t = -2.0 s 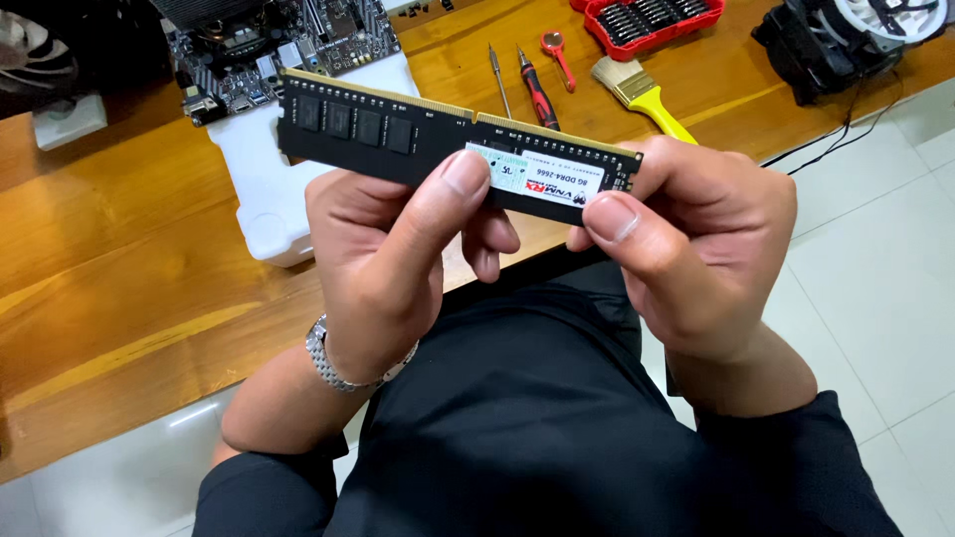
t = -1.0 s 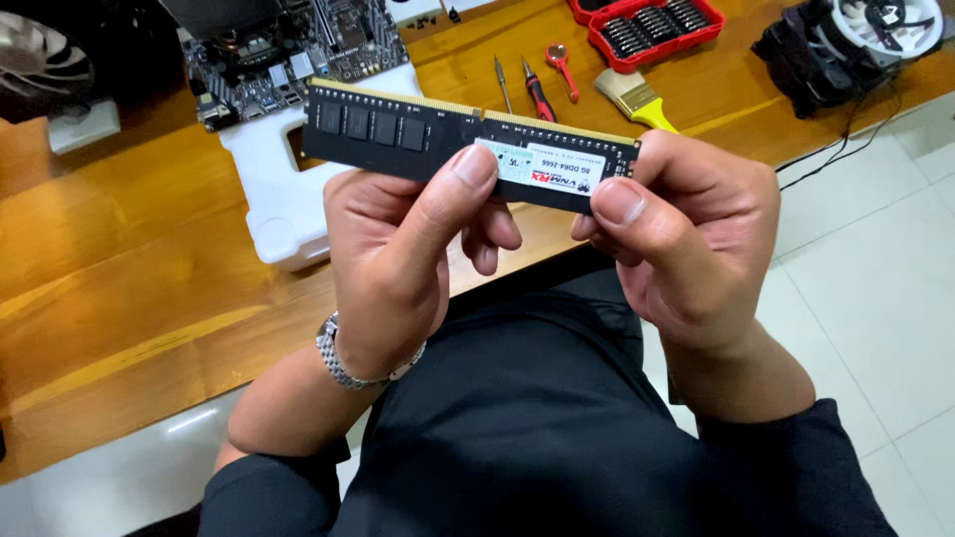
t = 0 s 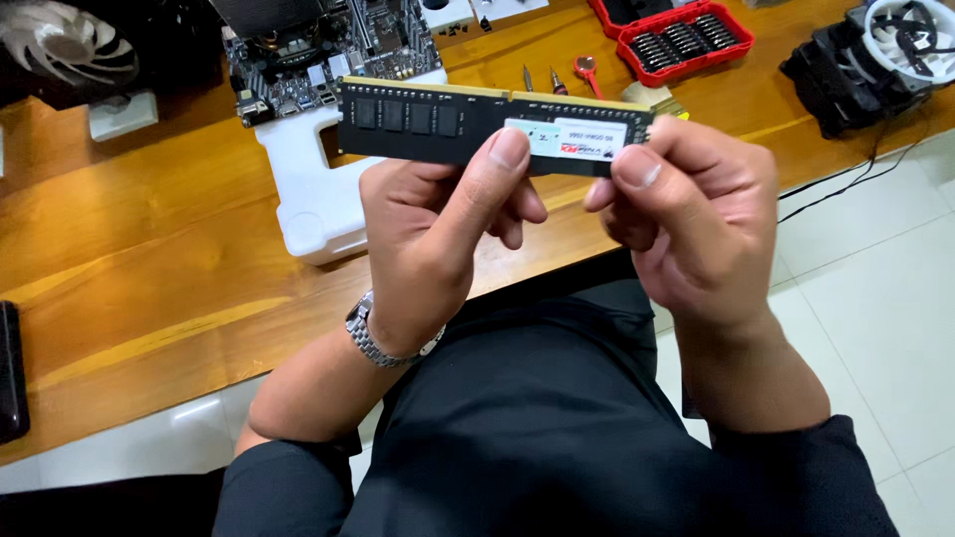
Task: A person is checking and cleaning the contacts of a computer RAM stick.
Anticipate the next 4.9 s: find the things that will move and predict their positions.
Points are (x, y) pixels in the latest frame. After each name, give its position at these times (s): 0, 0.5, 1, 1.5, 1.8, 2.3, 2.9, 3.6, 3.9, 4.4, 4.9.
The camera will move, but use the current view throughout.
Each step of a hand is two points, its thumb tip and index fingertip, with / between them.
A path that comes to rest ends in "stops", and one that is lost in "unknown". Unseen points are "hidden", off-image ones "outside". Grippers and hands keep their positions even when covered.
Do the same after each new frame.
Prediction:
black RAM stick: (495, 130) (542, 136) (551, 143) (545, 141) (519, 126) (495, 73) (471, 72) (460, 86) (474, 101) (496, 132) (510, 153)
left hand: (517, 142)/(535, 211) (524, 169)/(582, 225) (531, 178)/(587, 236) (519, 170)/(575, 234) (543, 167)/(558, 205) (510, 124)/(481, 85) (484, 115)/(451, 98) (468, 120)/(436, 101) (480, 131)/(455, 107) (498, 154)/(478, 132) (507, 174)/(495, 145)
right hand: (630, 156)/(618, 191) (685, 125)/(677, 172) (700, 139)/(710, 190) (695, 145)/(692, 195) (654, 164)/(637, 199) (573, 192)/(563, 200) (561, 252)/(550, 262) (595, 309)/(601, 302) (604, 300)/(613, 299) (591, 329)/(576, 312) (583, 305)/(574, 286)

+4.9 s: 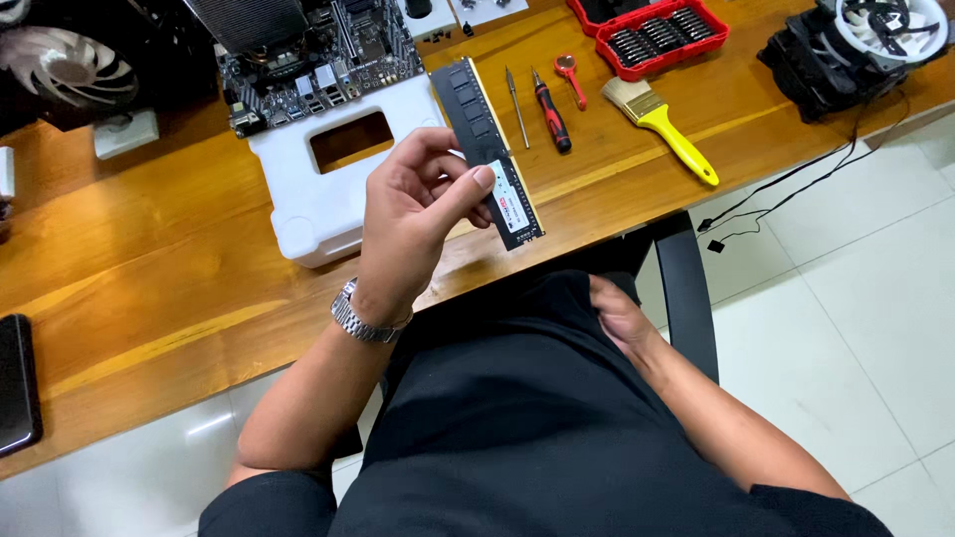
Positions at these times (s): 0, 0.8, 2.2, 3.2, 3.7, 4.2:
black RAM stick: (486, 154) (523, 196) (548, 258) (545, 255) (491, 158) (440, 97)
left hand: (484, 173)/(473, 146) (517, 210)/(516, 189) (537, 268)/(542, 258) (536, 266)/(540, 256) (489, 173)/(477, 167) (442, 124)/(423, 125)
right hand: (578, 302)/(568, 283) (568, 286)/(555, 290) (548, 294)/(549, 295) (551, 292)/(549, 290) (561, 283)/(552, 288) (551, 274)/(539, 273)

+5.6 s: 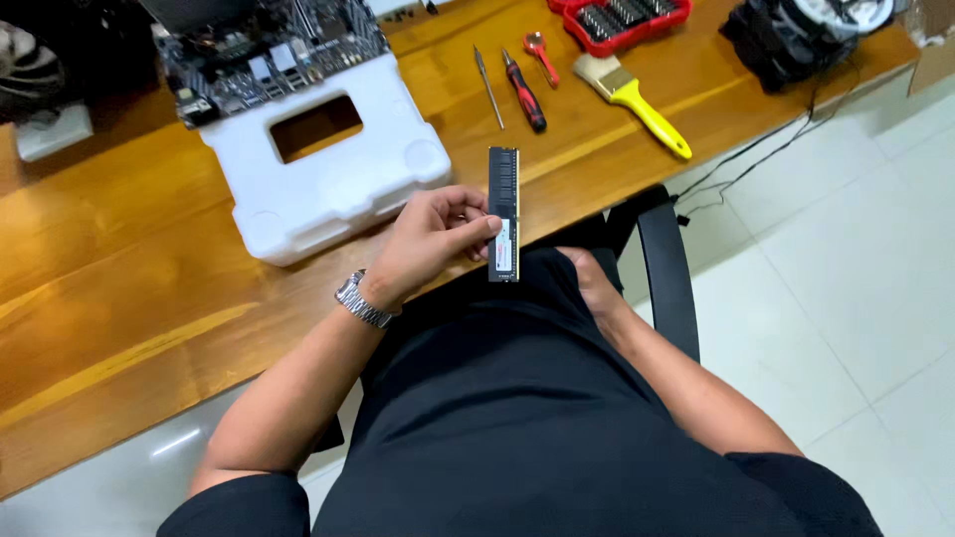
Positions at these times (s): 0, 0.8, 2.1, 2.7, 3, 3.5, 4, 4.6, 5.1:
black RAM stick: (504, 215) (518, 234) (525, 241) (524, 241) (524, 242) (501, 110) (497, 67) (490, 59) (489, 59)
left hand: (502, 226)/(497, 216) (513, 242)/(512, 234) (517, 251)/(520, 241) (516, 250)/(518, 242) (516, 251)/(519, 242) (497, 127)/(489, 121) (484, 89)/(475, 79) (475, 77)/(477, 70) (469, 80)/(481, 70)

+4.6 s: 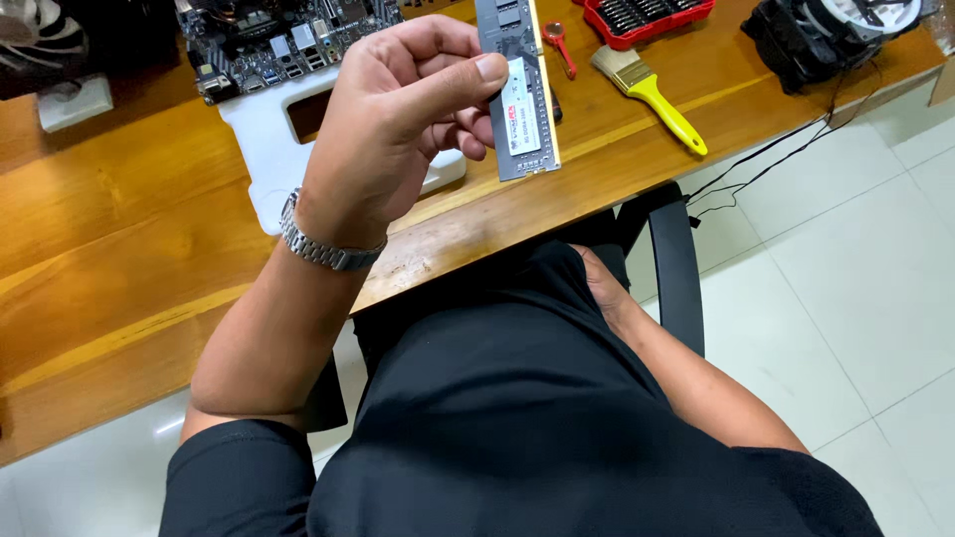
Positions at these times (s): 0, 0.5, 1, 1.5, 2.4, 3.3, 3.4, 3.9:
black RAM stick: (515, 54) (514, 54) (513, 54) (513, 53) (513, 58) (535, 235) (539, 238) (541, 247)
left hand: (500, 72)/(501, 65) (494, 74)/(504, 64) (492, 71)/(500, 63) (494, 70)/(502, 62) (496, 74)/(500, 68) (528, 244)/(529, 236) (532, 249)/(534, 242) (536, 258)/(536, 252)

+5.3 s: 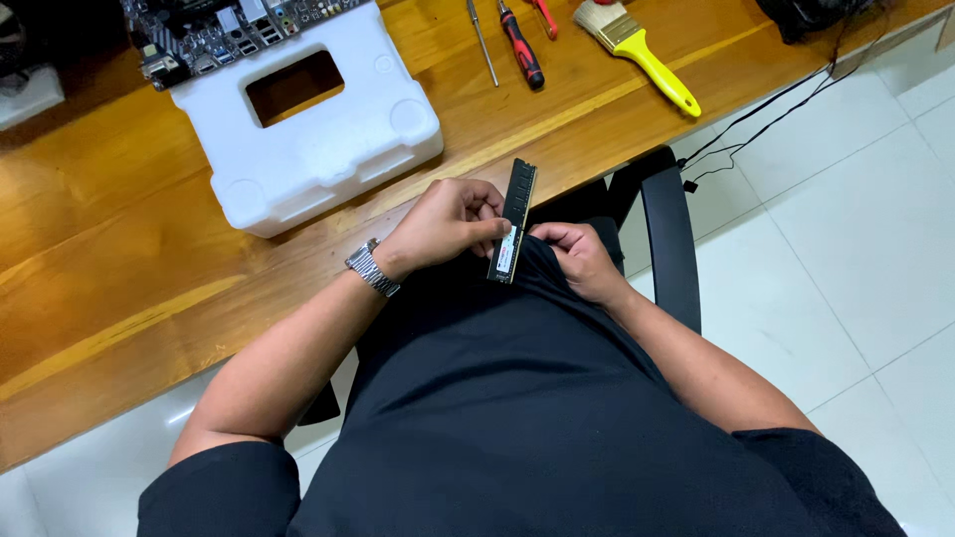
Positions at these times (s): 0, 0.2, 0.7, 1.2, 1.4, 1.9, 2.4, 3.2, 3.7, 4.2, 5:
black RAM stick: (513, 221) (514, 222) (513, 219) (514, 225) (511, 225) (494, 198) (486, 186) (512, 223) stops
left hand: (507, 232)/(508, 225) (508, 232)/(510, 224) (507, 230)/(507, 223) (509, 234)/(509, 227) (505, 234)/(507, 226) (490, 204)/(486, 198) (483, 191)/(477, 186) (508, 233)/(506, 226) (515, 230)/(501, 232) stops

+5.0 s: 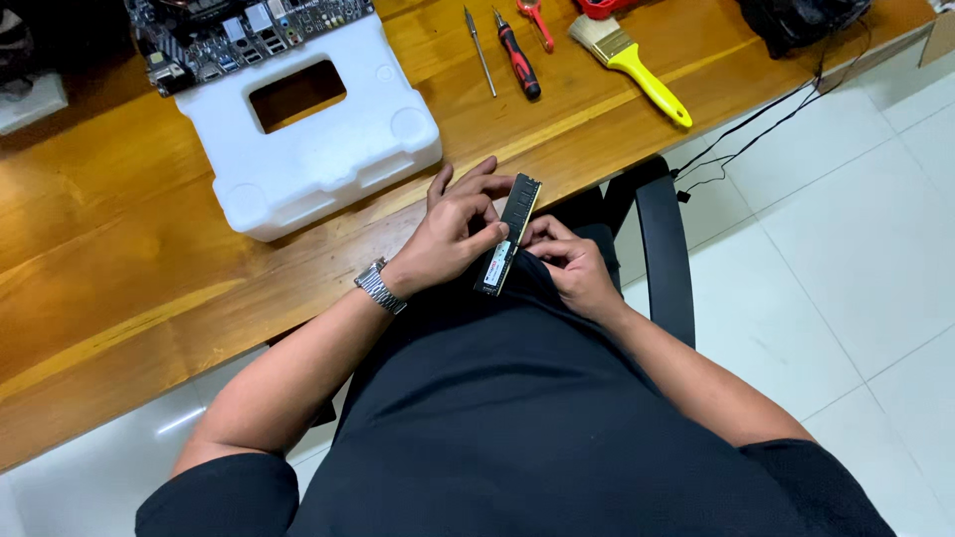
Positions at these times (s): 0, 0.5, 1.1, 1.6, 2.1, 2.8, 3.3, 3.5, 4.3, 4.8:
black RAM stick: (510, 234) (511, 231) (502, 200) (523, 136) (549, 100) (548, 98) (508, 66) (480, 50) (463, 40) (466, 41)
left hand: (508, 231)/(496, 236) (508, 226)/(497, 232) (497, 199)/(489, 207) (505, 126)/(492, 155) (519, 94)/(509, 126) (515, 93)/(502, 126) (475, 71)/(465, 109) (452, 58)/(441, 103) (440, 50)/(451, 86) (445, 60)/(470, 83)
right hand: (516, 265)/(516, 265) (514, 263)/(513, 262) (516, 266)/(516, 264) (527, 292)/(525, 190) (559, 296)/(568, 121) (584, 123)/(541, 85) (563, 173)/(503, 45) (566, 211)/(476, 40) (531, 195)/(473, 44) (507, 177)/(485, 51)

